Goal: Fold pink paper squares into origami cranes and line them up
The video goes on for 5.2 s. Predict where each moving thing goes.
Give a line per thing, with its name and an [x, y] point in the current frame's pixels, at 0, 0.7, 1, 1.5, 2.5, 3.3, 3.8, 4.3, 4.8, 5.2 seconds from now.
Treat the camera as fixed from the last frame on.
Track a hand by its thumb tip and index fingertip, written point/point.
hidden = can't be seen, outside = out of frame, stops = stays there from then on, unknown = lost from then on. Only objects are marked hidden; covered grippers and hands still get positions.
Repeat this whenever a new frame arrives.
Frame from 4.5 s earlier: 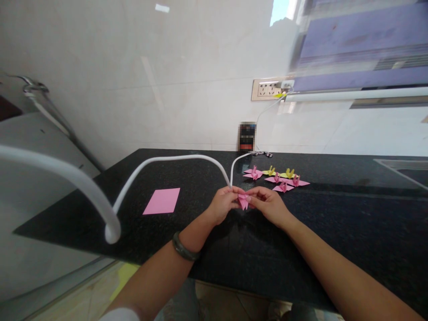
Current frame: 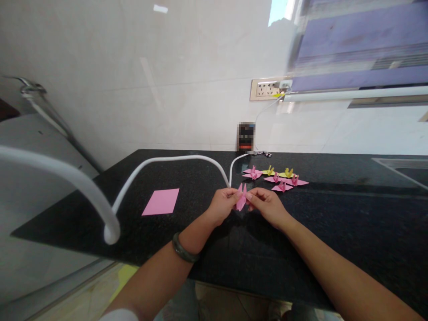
pink origami crane: [241, 198] [243, 204] [241, 204] [240, 202] [236, 202] [245, 202] [246, 203] [247, 196] [250, 199] [250, 195]
left hand: [243, 194]/[245, 197] [246, 199]/[245, 205] [246, 200]/[247, 204] [245, 196]/[245, 202] [242, 192]/[242, 198] [245, 198]/[241, 202] [247, 200]/[247, 210] [243, 194]/[248, 204] [245, 197]/[248, 206] [244, 194]/[251, 201]
right hand: [249, 196]/[247, 200] [250, 197]/[248, 193] [250, 200]/[248, 199] [250, 201]/[246, 200] [249, 197]/[247, 200] [247, 201]/[244, 199] [249, 198]/[245, 192] [254, 195]/[249, 186] [253, 197]/[249, 188] [255, 194]/[252, 186]

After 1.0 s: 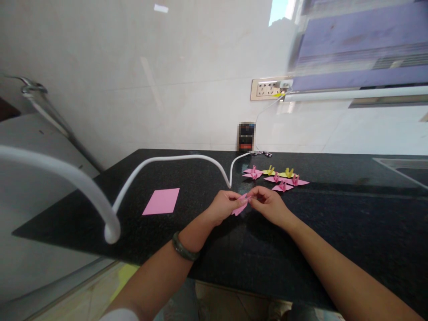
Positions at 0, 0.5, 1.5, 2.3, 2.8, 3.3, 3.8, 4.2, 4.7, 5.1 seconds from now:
pink origami crane: [241, 204] [240, 201] [236, 201] [245, 202] [246, 203] [247, 196] [250, 199] [250, 194] [249, 190] [247, 190]
left hand: [247, 200]/[247, 204] [245, 196]/[245, 202] [242, 192]/[242, 198] [245, 198]/[241, 202] [247, 200]/[247, 210] [244, 194]/[248, 204] [245, 196]/[248, 206] [244, 194]/[251, 201] [237, 186]/[237, 197] [237, 186]/[235, 195]
right hand: [250, 200]/[248, 199] [250, 201]/[246, 200] [250, 197]/[247, 200] [248, 201]/[244, 199] [249, 198]/[245, 192] [254, 195]/[249, 185] [253, 197]/[249, 187] [255, 194]/[252, 185] [255, 193]/[253, 185] [257, 188]/[255, 185]

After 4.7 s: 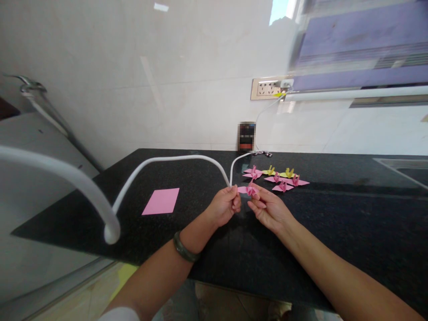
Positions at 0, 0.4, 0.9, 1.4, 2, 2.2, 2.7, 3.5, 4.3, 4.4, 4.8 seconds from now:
pink origami crane: [249, 190] [247, 190] [241, 190] [242, 206] [261, 184] [263, 184] [258, 183] stops
stack of pink paper squares: [161, 201] [161, 201] [161, 201] [161, 201] [161, 201] [161, 201] [161, 201] [161, 201] [167, 240] [174, 233] [224, 212]
left hand: [237, 186]/[237, 197] [237, 186]/[235, 195] [233, 188]/[229, 195] [236, 196]/[230, 202] [230, 184]/[230, 192] [231, 185]/[231, 192] [234, 185]/[234, 193] [220, 182]/[218, 185] [156, 257]/[171, 240] [163, 243]/[175, 235] [215, 214]/[217, 217]
right hand: [255, 193]/[253, 185] [257, 188]/[255, 185] [257, 190]/[255, 192] [250, 201]/[247, 199] [271, 182]/[271, 187] [272, 181]/[273, 187] [263, 179]/[267, 184] [244, 193]/[253, 201] [238, 195]/[248, 205] [235, 197]/[244, 207] [236, 192]/[231, 200]

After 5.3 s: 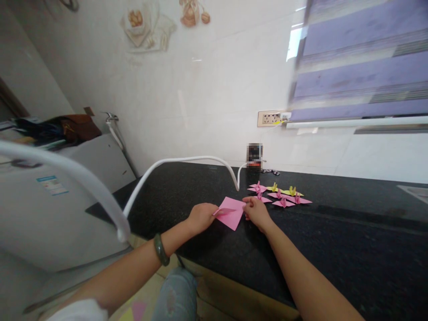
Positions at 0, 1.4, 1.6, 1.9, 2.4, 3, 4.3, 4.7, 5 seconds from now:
stack of pink paper squares: [221, 211] [184, 204] stops
single pink paper square: [232, 214] [240, 206] [247, 193] [237, 200] [240, 199] [242, 198] [244, 199] [244, 199] [243, 203]
left hand: [220, 212]/[217, 216] [210, 204]/[205, 197] [225, 188]/[227, 191] [230, 183]/[242, 190] [229, 185]/[241, 189] [233, 189]/[242, 192] [240, 195]/[242, 196] [240, 196]/[241, 194] [241, 197]/[242, 197]
right hand: [244, 207]/[243, 201] [249, 200]/[249, 198] [258, 193]/[257, 192] [250, 202]/[247, 202] [246, 204]/[244, 204] [249, 199]/[249, 198] [254, 196]/[252, 200] stops

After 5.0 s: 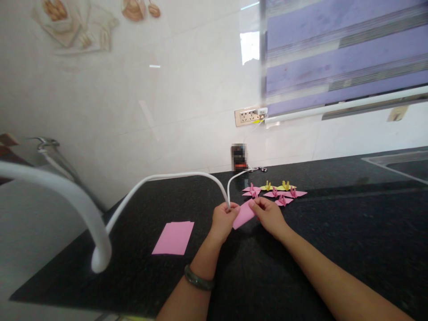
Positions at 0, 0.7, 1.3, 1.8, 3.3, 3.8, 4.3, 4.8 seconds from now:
left hand: [240, 208]/[240, 207] [238, 206]/[239, 206] [245, 213]/[238, 197] [228, 204]/[231, 201] [229, 202]/[230, 203] [241, 210]/[245, 206] stops
right hand: [252, 204]/[252, 209] [246, 211]/[247, 215] [251, 209]/[250, 213] [254, 207]/[252, 210] [249, 217]/[243, 210] [251, 205]/[251, 209] [249, 207]/[251, 212] [250, 206]/[248, 204]

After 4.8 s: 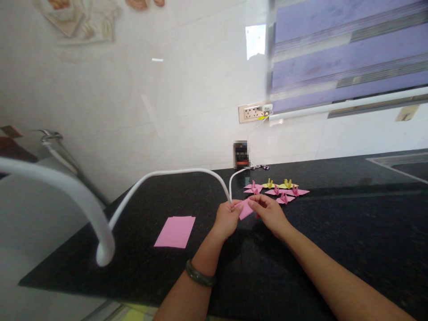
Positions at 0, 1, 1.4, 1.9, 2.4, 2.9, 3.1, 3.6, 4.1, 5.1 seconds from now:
single pink paper square: [245, 209] [241, 210] [245, 214] [238, 208] [249, 212] [248, 221] [247, 218] [250, 218] stops
left hand: [243, 206]/[246, 204] [240, 204]/[242, 206] [244, 207]/[245, 208] [237, 201]/[238, 204] [248, 214]/[244, 217] [247, 211]/[247, 216] [246, 209]/[246, 214] [247, 212]/[246, 218] [249, 215]/[250, 217] [250, 225]/[254, 216]
right hand: [251, 203]/[249, 201] [254, 202]/[248, 211] [249, 206]/[248, 208] [248, 209]/[250, 215] [254, 203]/[254, 207] [250, 208]/[249, 211] [250, 207]/[249, 211] [251, 207]/[248, 209] stops

